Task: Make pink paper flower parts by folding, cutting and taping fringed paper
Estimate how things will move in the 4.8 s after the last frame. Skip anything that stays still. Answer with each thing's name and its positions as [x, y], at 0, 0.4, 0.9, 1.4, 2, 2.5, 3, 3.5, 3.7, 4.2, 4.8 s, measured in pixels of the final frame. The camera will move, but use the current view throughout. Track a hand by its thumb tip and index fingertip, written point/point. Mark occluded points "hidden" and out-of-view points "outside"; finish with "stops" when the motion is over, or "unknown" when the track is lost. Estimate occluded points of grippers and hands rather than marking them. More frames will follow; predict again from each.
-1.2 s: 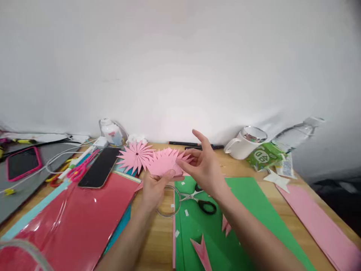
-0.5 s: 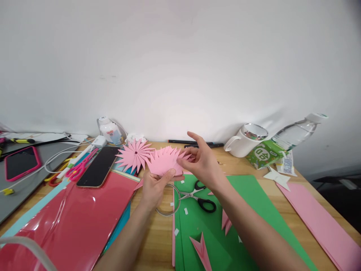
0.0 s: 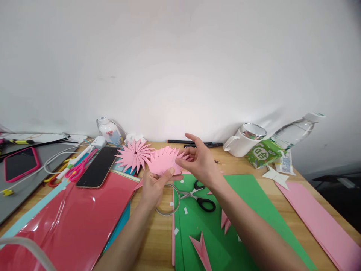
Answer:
left hand: [178, 172]/[170, 155] [180, 172]/[175, 158] [181, 174]/[179, 166] [180, 172]/[178, 167] [181, 173]/[180, 170] [180, 173]/[179, 169] [176, 172]/[174, 170] [178, 173]/[176, 171] [178, 172]/[175, 163] [182, 176]/[178, 168] [183, 175]/[181, 174]
right hand: [177, 161]/[184, 135] [179, 162]/[183, 136] [180, 164]/[181, 136] [177, 165]/[182, 135] [178, 165]/[182, 135] [177, 166]/[180, 137] [177, 166]/[178, 133] [179, 163]/[183, 134] [179, 164]/[182, 135] [182, 165]/[183, 136] [184, 165]/[179, 137]

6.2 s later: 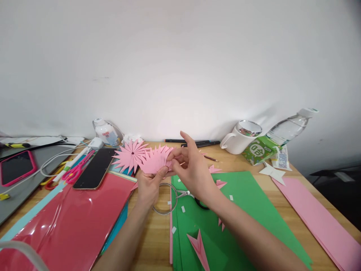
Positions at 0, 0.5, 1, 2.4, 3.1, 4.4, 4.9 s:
pink fan-shaped paper flower part: [155, 161] [154, 160] [155, 161] [160, 160] [159, 160] [163, 160] [163, 161]
left hand: [170, 167]/[167, 159] [170, 167]/[168, 164] [171, 167]/[168, 158] [171, 168]/[168, 167] [171, 167]/[167, 155] [176, 170]/[169, 156] [174, 170]/[166, 153]
right hand: [174, 162]/[179, 133] [172, 160]/[177, 130] [174, 160]/[178, 133] [209, 138]/[208, 114] [177, 152]/[184, 127] [171, 157]/[176, 139] [170, 162]/[173, 144]

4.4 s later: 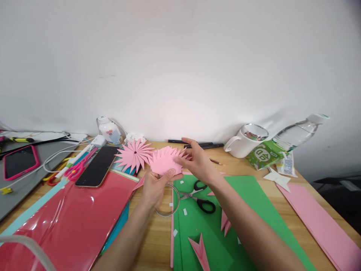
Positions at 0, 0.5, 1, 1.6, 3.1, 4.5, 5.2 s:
pink fan-shaped paper flower part: [166, 161] [167, 161] [166, 161] [165, 161] [160, 159] [163, 161] [157, 159]
left hand: [180, 172]/[173, 157] [179, 172]/[170, 153] [178, 171]/[166, 152] [177, 170]/[166, 151] [172, 165]/[169, 160] [175, 168]/[171, 157] [170, 165]/[168, 165]
right hand: [175, 158]/[180, 139] [173, 163]/[177, 145] [170, 164]/[176, 144] [175, 163]/[175, 145] [178, 153]/[185, 133] [175, 163]/[182, 134] [177, 151]/[179, 160]

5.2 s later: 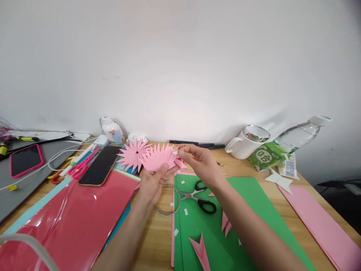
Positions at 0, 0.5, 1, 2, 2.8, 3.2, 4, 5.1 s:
left hand: [172, 165]/[170, 164] [172, 164]/[171, 164] [164, 161]/[165, 164] [170, 164]/[170, 161] [169, 165]/[168, 160] [169, 165]/[165, 157] [165, 162]/[166, 158] [164, 165]/[164, 159]
right hand: [179, 151]/[180, 159] [177, 156]/[176, 161] [176, 158]/[174, 165] [169, 158]/[174, 163] [172, 154]/[173, 159] [172, 152]/[169, 163] [173, 152]/[168, 162] [170, 156]/[172, 161]

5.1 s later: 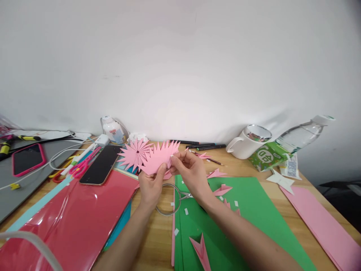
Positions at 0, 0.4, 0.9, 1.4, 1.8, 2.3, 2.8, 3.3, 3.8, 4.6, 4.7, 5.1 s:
left hand: [165, 165]/[165, 159] [166, 164]/[166, 159] [164, 164]/[166, 162] [168, 165]/[168, 164] stops
right hand: [170, 156]/[173, 161] [169, 159]/[172, 162] [170, 159]/[169, 164] [177, 161]/[175, 165] [179, 158]/[178, 160] [172, 162]/[172, 163] [173, 161]/[173, 164] [172, 161]/[172, 165] [175, 161]/[179, 169] [166, 161]/[177, 168] [166, 160]/[179, 168] [168, 159]/[179, 169]

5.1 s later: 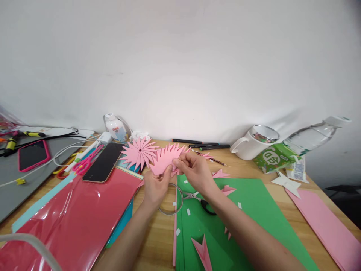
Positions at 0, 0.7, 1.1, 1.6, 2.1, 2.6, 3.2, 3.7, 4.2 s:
right hand: [171, 159]/[182, 169] [171, 161]/[183, 166] [182, 159]/[182, 162] [181, 159]/[189, 167] [181, 160]/[186, 167] [178, 160]/[185, 167] [178, 161]/[184, 168] [179, 161]/[186, 168] [182, 161]/[185, 167]

